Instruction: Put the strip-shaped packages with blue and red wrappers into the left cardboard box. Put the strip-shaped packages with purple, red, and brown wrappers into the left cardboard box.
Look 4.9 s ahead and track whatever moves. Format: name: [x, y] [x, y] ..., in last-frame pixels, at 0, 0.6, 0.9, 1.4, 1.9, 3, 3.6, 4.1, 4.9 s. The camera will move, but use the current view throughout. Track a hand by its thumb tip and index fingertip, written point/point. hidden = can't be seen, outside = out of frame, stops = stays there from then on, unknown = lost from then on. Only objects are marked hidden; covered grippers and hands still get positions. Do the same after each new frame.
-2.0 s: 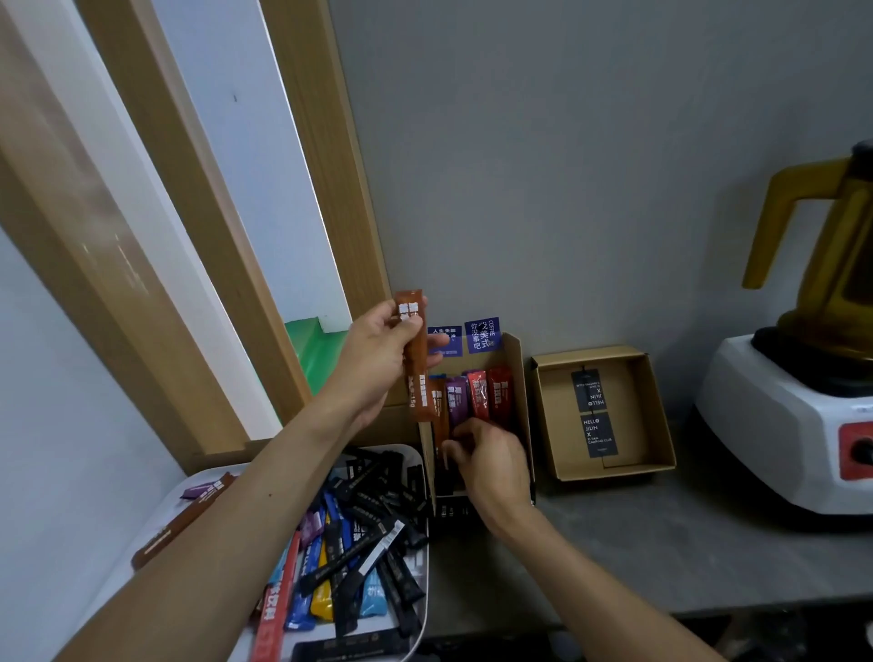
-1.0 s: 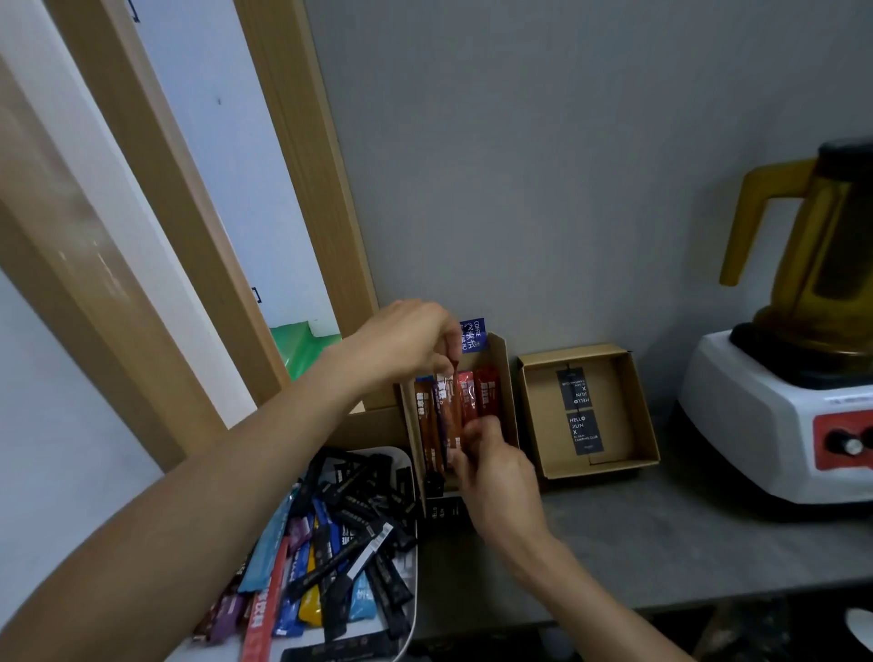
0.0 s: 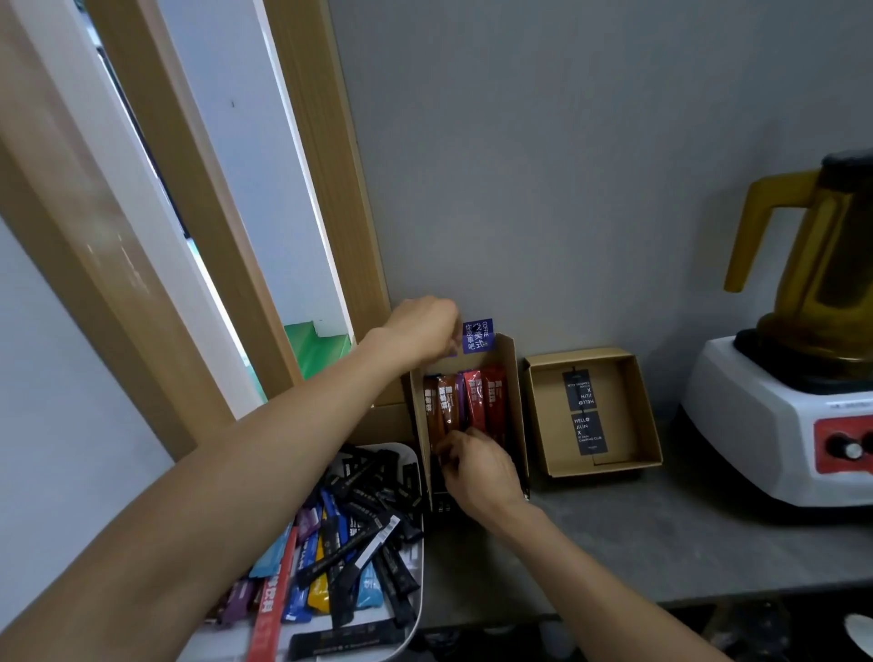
light blue stick packet: [271, 553] [271, 553] [271, 553] [257, 520] [223, 532] [267, 489] [442, 474] [469, 462] [471, 407]
bunch of colorful stick packets: hidden hidden [246, 537] [246, 537] [234, 537] [219, 467] [362, 411] [397, 378] [398, 360]
red stick packet: hidden hidden hidden [227, 554] hidden [209, 489] [378, 434] [421, 398] [418, 378]
brown stick packet: hidden hidden hidden hidden hidden [216, 414] [364, 351] [419, 321] [415, 299]
purple stick packet: hidden hidden hidden hidden hidden [192, 493] [358, 431] [397, 398] [399, 371]
left hand: [453, 346]/[452, 341] [358, 436]/[352, 433] [268, 489]/[229, 476] [236, 502]/[181, 509] [240, 538]/[221, 547] [219, 480]/[233, 468] [409, 400]/[384, 376] [446, 387]/[422, 360] [445, 351]/[410, 324]
right hand: [443, 462]/[436, 444] [422, 475]/[415, 458] [320, 507]/[326, 485] [255, 538]/[292, 516] [241, 550]/[266, 532] [316, 479]/[338, 445] [435, 475]/[443, 451] [458, 481]/[476, 447] [469, 436]/[491, 402]

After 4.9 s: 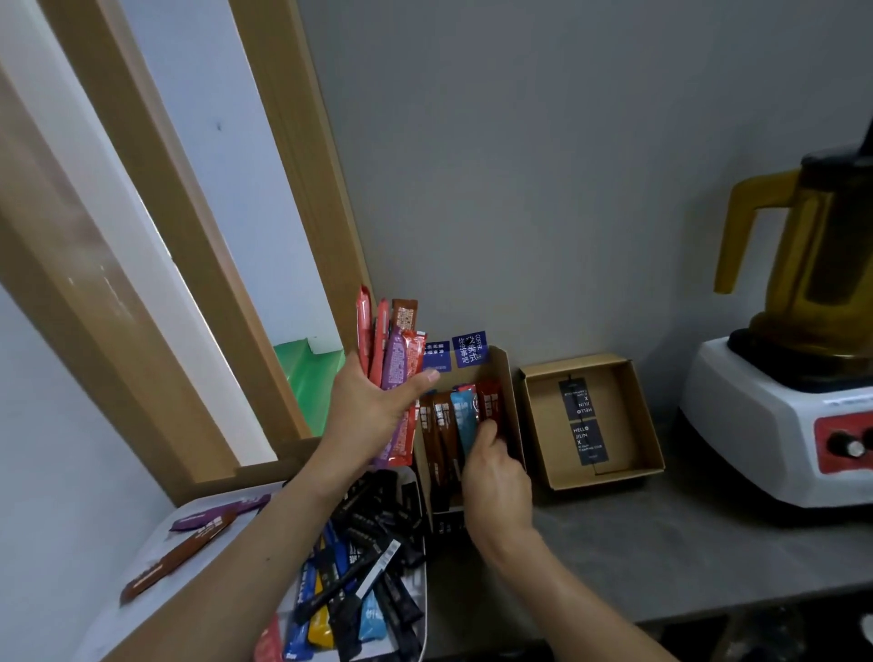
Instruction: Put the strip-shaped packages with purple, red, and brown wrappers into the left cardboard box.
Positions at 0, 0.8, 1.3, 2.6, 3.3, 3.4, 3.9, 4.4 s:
bunch of colorful stick packets: [390, 379] [403, 396] [365, 411] [388, 396] [416, 326] [415, 307] [457, 332] [479, 328]
red stick packet: [411, 399] [424, 416] [462, 432] [475, 413] [455, 426] [472, 427] [480, 423] [489, 415]
brown stick packet: [404, 318] [407, 335] [388, 382] [421, 387] [451, 322] [449, 305] [483, 346] [495, 344]
purple stick packet: [391, 392] [403, 420] [365, 440] [386, 424] [424, 337] [422, 319] [462, 348] [486, 342]
left hand: [437, 369]/[400, 343] [436, 372]/[414, 354] [409, 399]/[395, 390] [443, 413]/[404, 372] [455, 356]/[425, 302] [455, 344]/[425, 287] [474, 382]/[461, 336] [485, 374]/[471, 333]
right hand: [467, 452]/[487, 416] [428, 456]/[434, 455] [492, 470]/[500, 463] [477, 412]/[474, 396] [463, 488]/[474, 461] [470, 494]/[483, 467] [483, 480]/[500, 444] [463, 498]/[462, 465]

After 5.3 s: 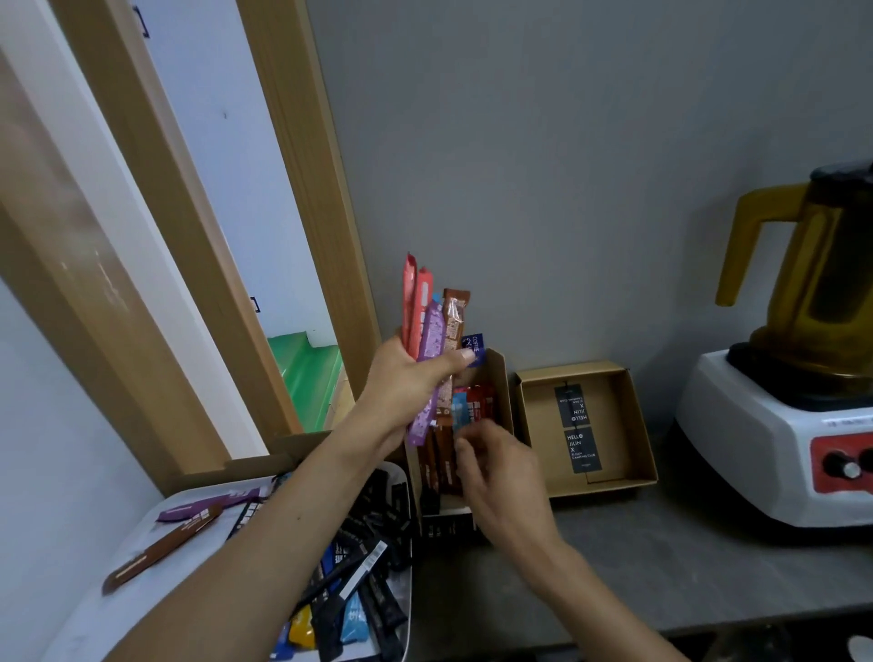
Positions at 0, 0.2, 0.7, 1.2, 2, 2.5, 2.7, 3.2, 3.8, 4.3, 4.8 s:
bunch of colorful stick packets: [427, 349] [411, 370] [385, 352] [386, 341] [476, 348] [452, 348] [437, 360] [404, 370] [390, 329] [394, 328] [389, 323]
brown stick packet: [450, 348] [440, 370] [445, 422] [445, 419] [486, 431] [485, 413] stops
light blue stick packet: hidden hidden [413, 340] [418, 338] [441, 355] [454, 365] [458, 368] [440, 393] [452, 408] [471, 411] [450, 408]
purple stick packet: [427, 374] [417, 397] [392, 379] [391, 372] [481, 367] [453, 385] [438, 385] [414, 406] [393, 368] stops
left hand: [472, 352]/[450, 338] [465, 376]/[444, 363] [446, 351]/[406, 326] [431, 345]/[397, 324] [475, 388]/[467, 355] [487, 357]/[459, 342] [467, 357]/[454, 353] [454, 376]/[439, 363] [438, 337]/[414, 331] [443, 348]/[420, 335] [432, 346]/[417, 332]
right hand: [457, 440]/[454, 442] [451, 440]/[445, 450] [449, 469]/[466, 469] [461, 465]/[475, 445] [458, 495]/[458, 460] [457, 483]/[469, 448] [448, 479]/[469, 442] [440, 446]/[449, 431] [460, 458]/[462, 444] [469, 466]/[485, 449] [450, 467]/[466, 433]

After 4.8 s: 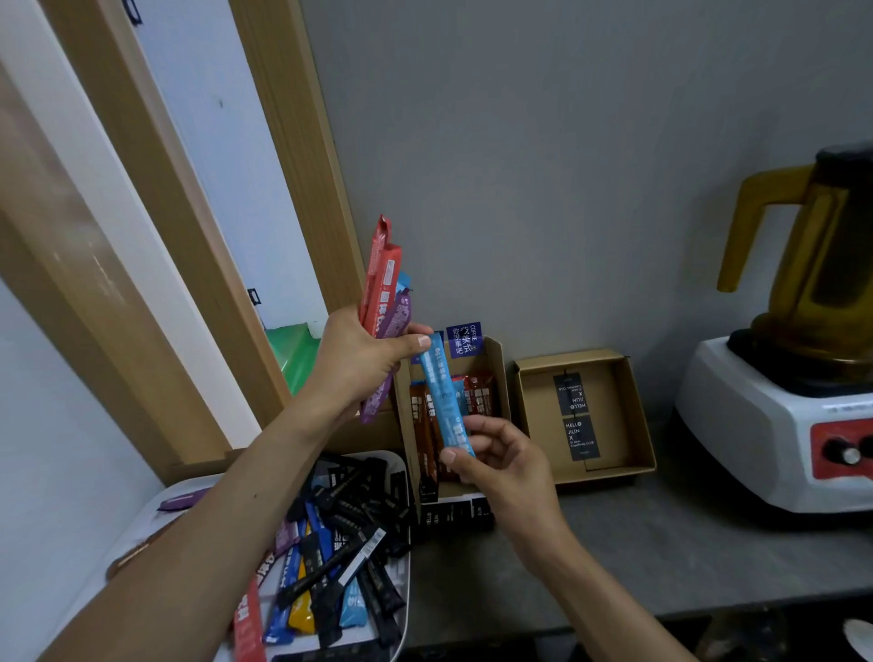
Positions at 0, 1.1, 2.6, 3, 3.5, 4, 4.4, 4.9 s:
bunch of colorful stick packets: [383, 311] [371, 337] [374, 302] [365, 325] [384, 344] [373, 314] [390, 293] [393, 297]
light blue stick packet: [445, 396] [421, 442] stops
purple stick packet: [386, 352] [382, 388] [447, 431] [440, 441] stops
light blue stick packet: hidden [375, 307] [388, 324] [377, 355] [401, 368] [421, 381] [441, 390] [450, 383]
coral red stick packet: hidden hidden [381, 305] [372, 318] [393, 355] [382, 335] [393, 310] [395, 315]
coral red stick packet: hidden [346, 311] [363, 282] [352, 302] [363, 312] [359, 287] [392, 276] [396, 277]
left hand: [427, 334]/[412, 320] [386, 321]/[402, 338] [423, 304]/[404, 308] [402, 308]/[399, 319] [387, 311]/[414, 327] [401, 315]/[410, 302] [413, 310]/[412, 314] [435, 333]/[411, 333]
right hand: [446, 455]/[462, 421] [440, 408]/[428, 426] [455, 453]/[459, 437] [449, 448]/[458, 428] [438, 422]/[439, 429] [444, 431]/[447, 425] [479, 426]/[484, 412] [473, 443]/[487, 434]

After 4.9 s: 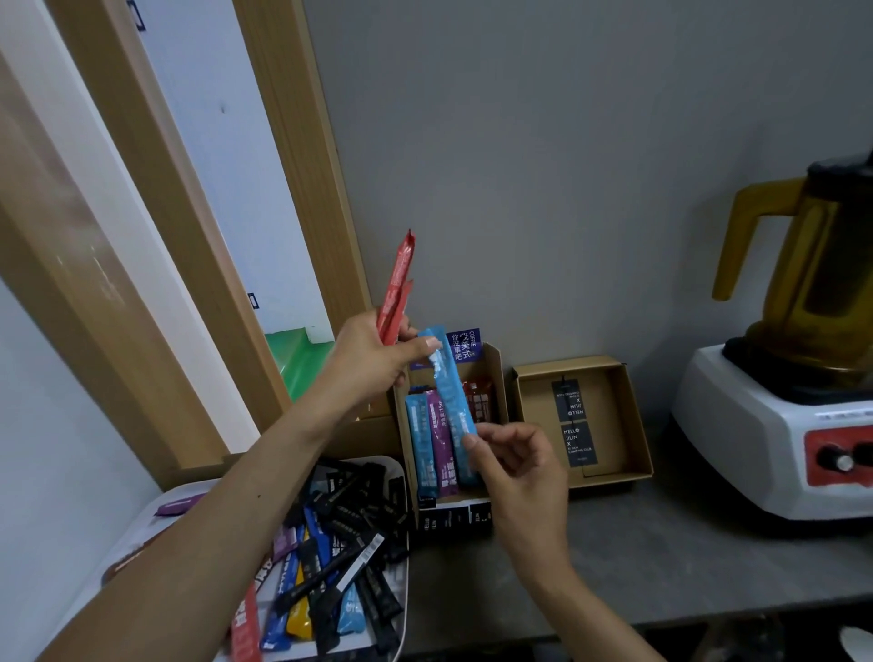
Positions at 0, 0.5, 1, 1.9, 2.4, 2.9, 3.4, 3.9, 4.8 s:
bunch of colorful stick packets: [394, 303] [416, 307] [399, 347] [396, 323] hidden hidden hidden hidden hidden
light blue stick packet: [450, 389] [458, 407] [464, 444] stops
coral red stick packet: [396, 321] [418, 325] [398, 368] [428, 387] [459, 414] [448, 411] [473, 422] [479, 418] [482, 425]
coral red stick packet: [397, 284] [421, 288] [396, 309] [393, 314] [385, 300] [391, 298] [471, 327] [471, 329] [440, 380]
left hand: [435, 339]/[412, 339] [447, 350]/[426, 344] [414, 312]/[421, 336] [419, 333]/[425, 328] [434, 349]/[401, 344] [438, 349]/[400, 348] [473, 377]/[470, 355] [474, 376]/[472, 359] [436, 339]/[445, 341]
right hand: [472, 448]/[486, 439] [458, 444]/[468, 424] [449, 465]/[469, 433] [432, 446]/[443, 429] [464, 458]/[482, 445] [462, 449]/[462, 433] [453, 489]/[462, 459] [456, 478]/[459, 444] [454, 434]/[454, 434]

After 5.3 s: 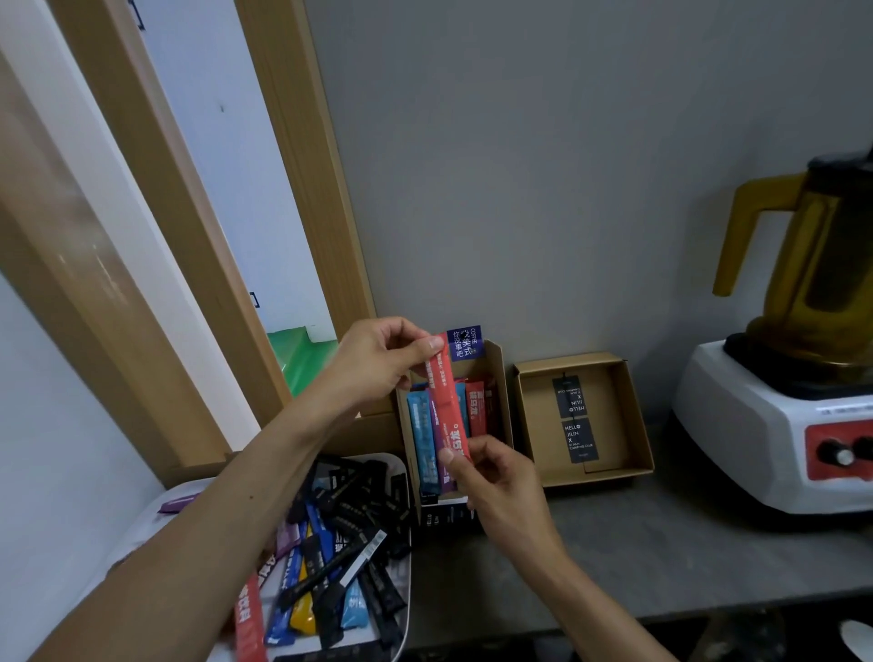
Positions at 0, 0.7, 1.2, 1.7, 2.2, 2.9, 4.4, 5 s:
purple stick packet: [442, 444] [442, 444] [442, 444] [442, 444] [442, 444] [445, 436] [489, 371] [462, 438]
coral red stick packet: [446, 401] [492, 377] [474, 411] [488, 424] [513, 419] [504, 436] stops
left hand: [440, 340]/[429, 347] [434, 364]/[428, 366] [473, 365]/[474, 352] [469, 357]/[465, 360] [482, 378]/[492, 379] [440, 393]/[435, 376] [435, 393]/[413, 373] [432, 394]/[431, 380]
right hand: [444, 456]/[448, 453] [522, 384]/[514, 384] [474, 404]/[469, 381] [467, 443]/[472, 423] [459, 489]/[464, 455] [447, 481]/[455, 446] [500, 378]/[491, 368] [455, 419]/[458, 408]

